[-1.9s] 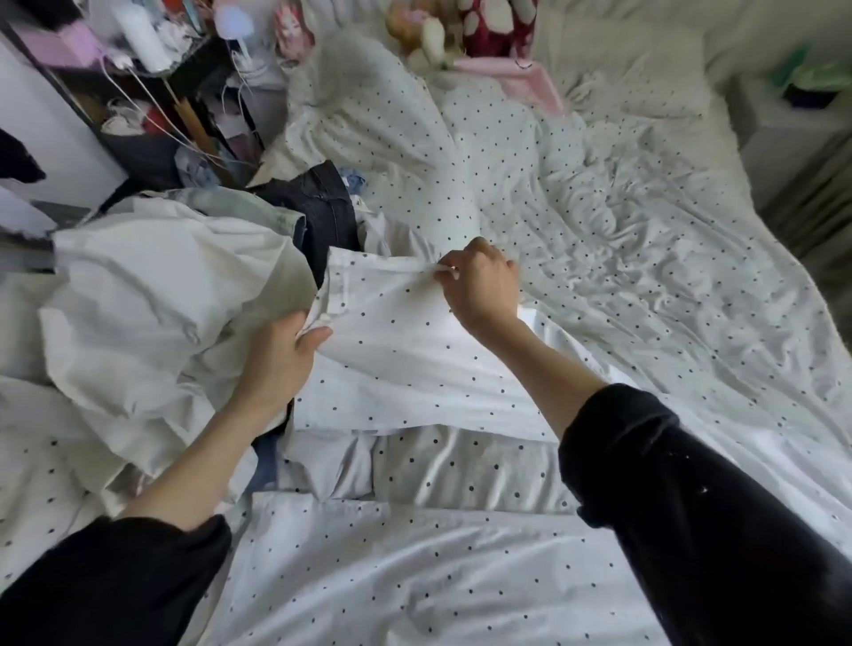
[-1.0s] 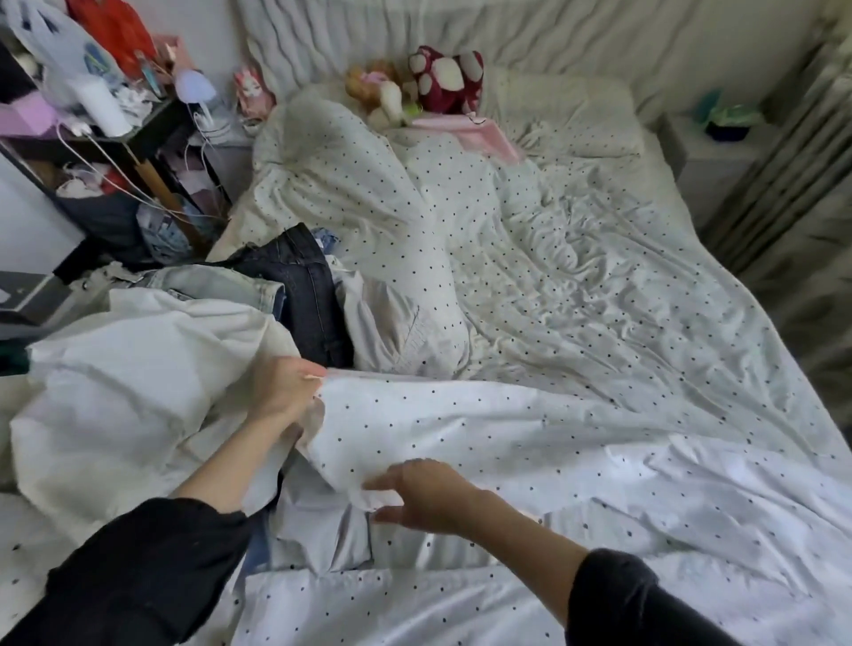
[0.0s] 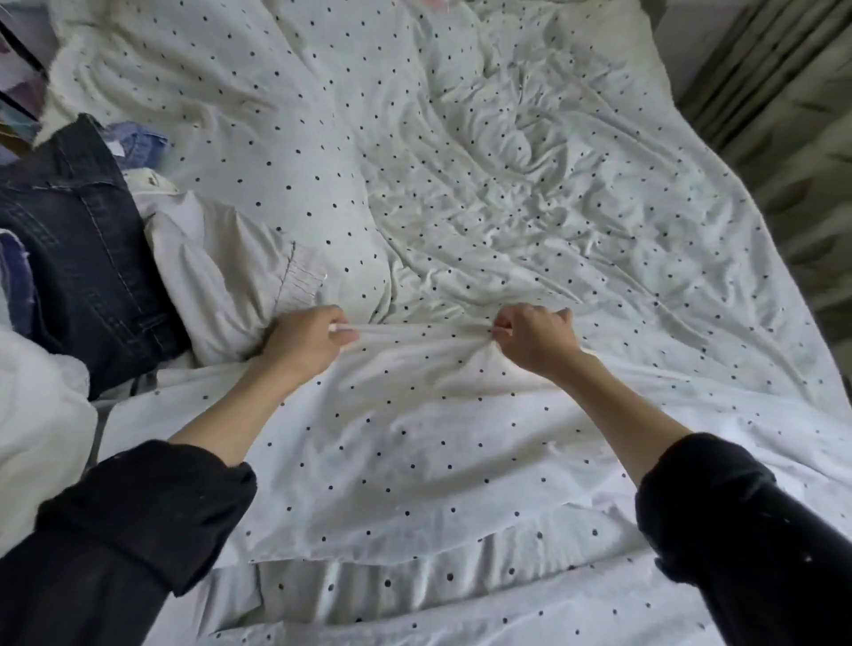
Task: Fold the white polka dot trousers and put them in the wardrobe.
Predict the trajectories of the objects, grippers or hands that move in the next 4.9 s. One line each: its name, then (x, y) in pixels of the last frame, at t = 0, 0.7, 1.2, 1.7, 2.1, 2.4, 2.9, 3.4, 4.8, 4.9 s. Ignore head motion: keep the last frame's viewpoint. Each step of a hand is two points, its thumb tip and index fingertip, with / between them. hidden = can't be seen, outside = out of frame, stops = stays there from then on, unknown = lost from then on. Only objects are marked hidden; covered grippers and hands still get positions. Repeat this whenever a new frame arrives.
white polka dot trousers: (559, 466) (553, 528) (596, 569) (583, 590) (630, 610) outside outside outside (706, 551) (693, 559)
left hand: (356, 330)/(344, 337) (532, 496)/(556, 494) (579, 513)/(588, 521) outside outside outside outside outside (729, 472)/(723, 450) (697, 482)/(696, 457)
right hand: (503, 323)/(497, 324) (621, 501)/(625, 492) (716, 562)/(704, 553) outside outside outside outside outside outside outside/(851, 539)

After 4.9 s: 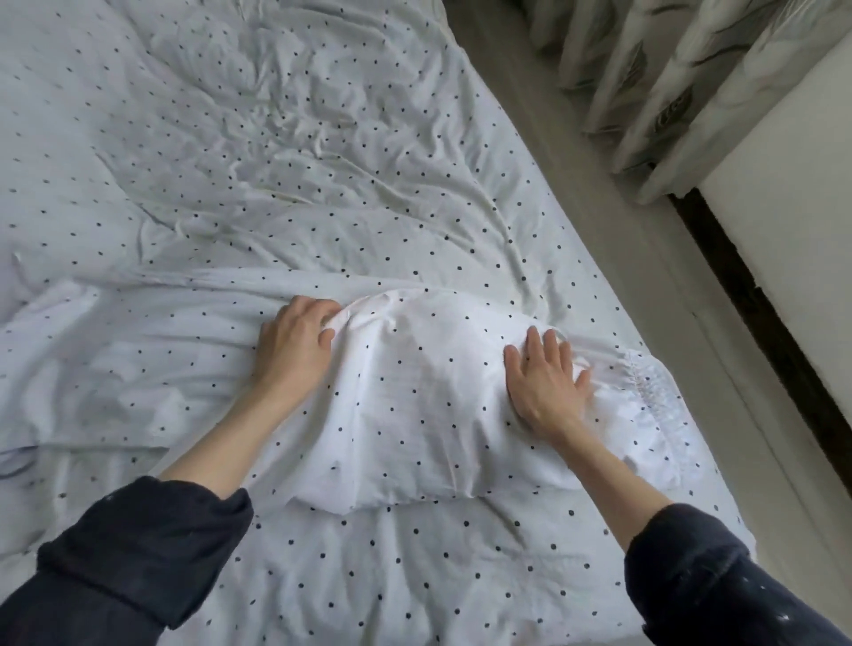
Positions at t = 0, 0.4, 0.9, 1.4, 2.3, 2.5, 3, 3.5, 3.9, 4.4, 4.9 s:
white polka dot trousers: (339, 393) (298, 411) (285, 413) (159, 442) (194, 378) (193, 374) (167, 372) (128, 368) (85, 383) (76, 391) (82, 384)
left hand: (325, 329)/(333, 309) (238, 464)/(224, 413) (117, 579)/(119, 534) outside (22, 301)/(40, 306) (16, 294)/(26, 293) outside outside outside outside outside
right hand: (512, 348)/(528, 334) (347, 379)/(346, 334) (204, 502)/(179, 468) (51, 423)/(69, 413) (98, 294)/(116, 289) (96, 272)/(114, 274) (91, 257)/(121, 272) outside/(3, 286) outside outside outside

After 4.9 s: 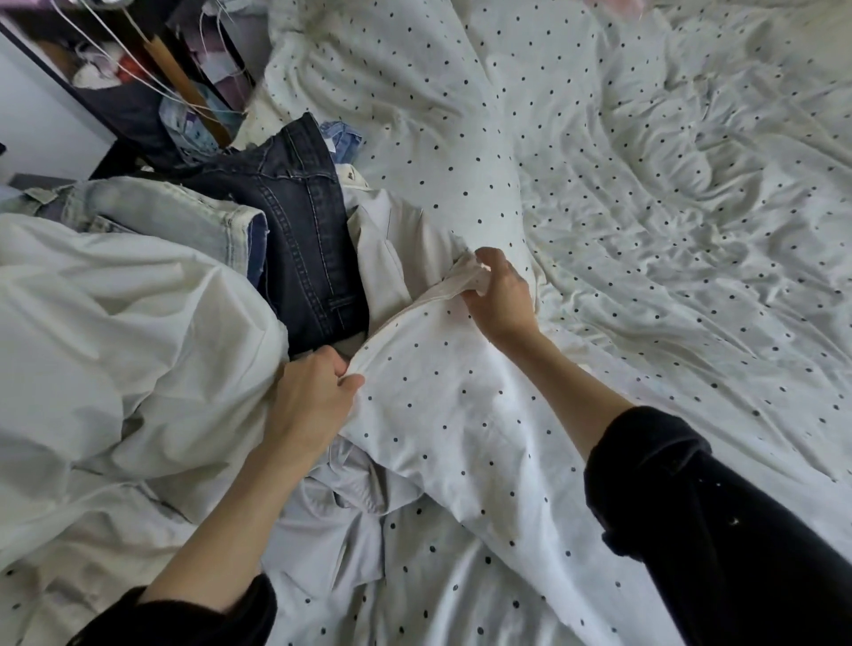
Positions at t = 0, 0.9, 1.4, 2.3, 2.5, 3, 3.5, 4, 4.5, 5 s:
white polka dot trousers: (572, 493) (586, 494) (586, 495) (692, 561) (718, 577) (710, 578) (684, 570) (681, 570) (673, 561) (701, 578)
left hand: (359, 368)/(342, 380) (360, 393)/(320, 418) (324, 387)/(325, 373) (505, 433)/(505, 406) (615, 475)/(615, 430) (618, 487)/(619, 428) (723, 524)/(721, 461) (783, 580)/(791, 520) outside outside
right hand: (470, 290)/(474, 260) (476, 280)/(478, 287) (456, 286)/(486, 273) (646, 411)/(653, 415) (691, 419)/(698, 431) (783, 460)/(785, 450) outside outside outside outside

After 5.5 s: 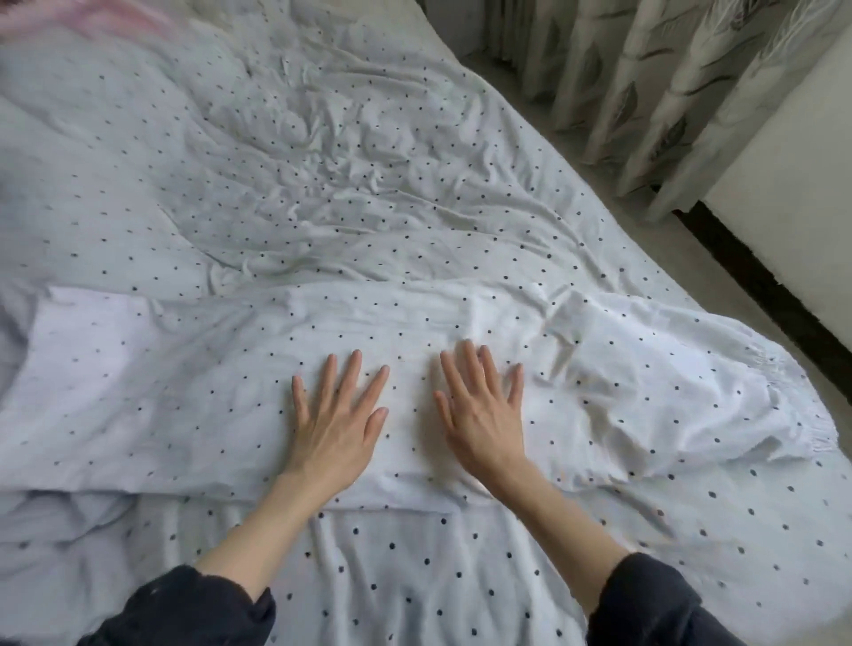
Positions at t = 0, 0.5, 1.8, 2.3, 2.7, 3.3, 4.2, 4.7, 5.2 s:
white polka dot trousers: (413, 393) (413, 393) (452, 378) (457, 381) (453, 378) (446, 383) (528, 378) (529, 381) (546, 379)
left hand: (382, 407)/(382, 362) (76, 440)/(69, 394) (264, 421)/(271, 422) (210, 363)/(198, 340) (194, 338)/(198, 308) (171, 413)/(173, 408) (424, 397)/(423, 373) (339, 392)/(332, 377) (416, 366)/(408, 308)
right hand: (441, 390)/(446, 349) (178, 441)/(185, 393) (291, 346)/(293, 344) (259, 374)/(262, 333) (275, 366)/(289, 395) (273, 415)/(290, 372) (481, 383)/(464, 391) (434, 422)/(436, 375) (503, 414)/(498, 383)

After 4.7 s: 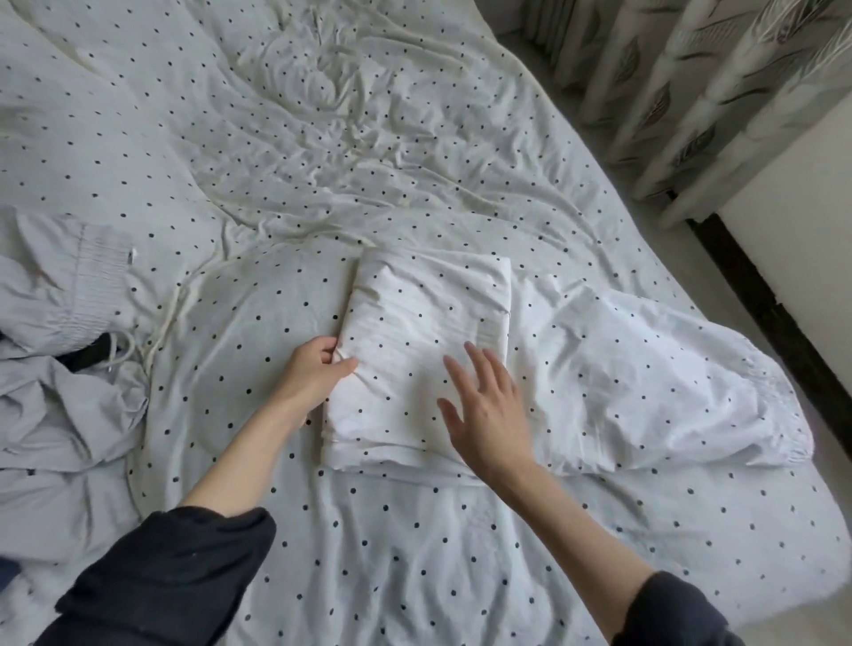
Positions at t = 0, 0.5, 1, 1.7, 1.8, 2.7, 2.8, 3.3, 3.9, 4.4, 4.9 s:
white polka dot trousers: (532, 370) (558, 382) (624, 385) (628, 384) (625, 381) (659, 391) (656, 394) (630, 398) (676, 394) outside hidden
left hand: (354, 359)/(347, 344) (437, 341)/(435, 285) (652, 376)/(662, 344) (522, 371)/(513, 359) (516, 367)/(515, 348) (728, 410)/(743, 362) (682, 390)/(688, 352) (563, 357)/(562, 338) (611, 357)/(602, 346) outside unknown
right hand: (444, 397)/(450, 354) (512, 397)/(509, 368) (705, 397)/(684, 378) (637, 399)/(643, 360) (606, 397)/(614, 347) (749, 353)/(694, 362) (729, 375)/(703, 383) (677, 392)/(686, 399) (749, 392)/(739, 394) outside unknown

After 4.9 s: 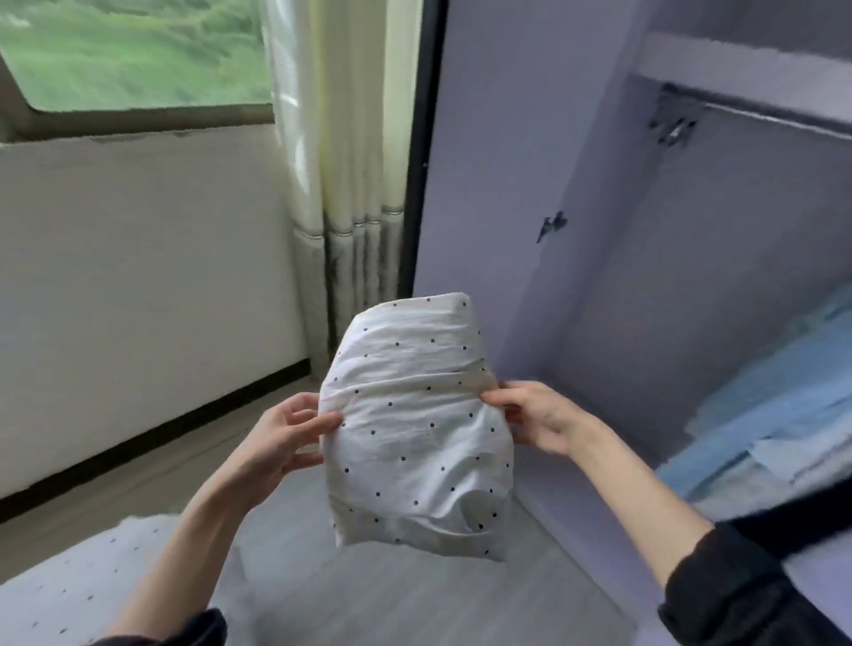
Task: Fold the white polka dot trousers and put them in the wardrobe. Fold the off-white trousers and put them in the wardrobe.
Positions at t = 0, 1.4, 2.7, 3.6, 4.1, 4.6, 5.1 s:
white polka dot trousers: (418, 426) outside outside outside outside hidden hidden
left hand: (342, 413)/(342, 406) outside outside outside outside unknown
right hand: (476, 401)/(469, 397) outside outside outside outside unknown

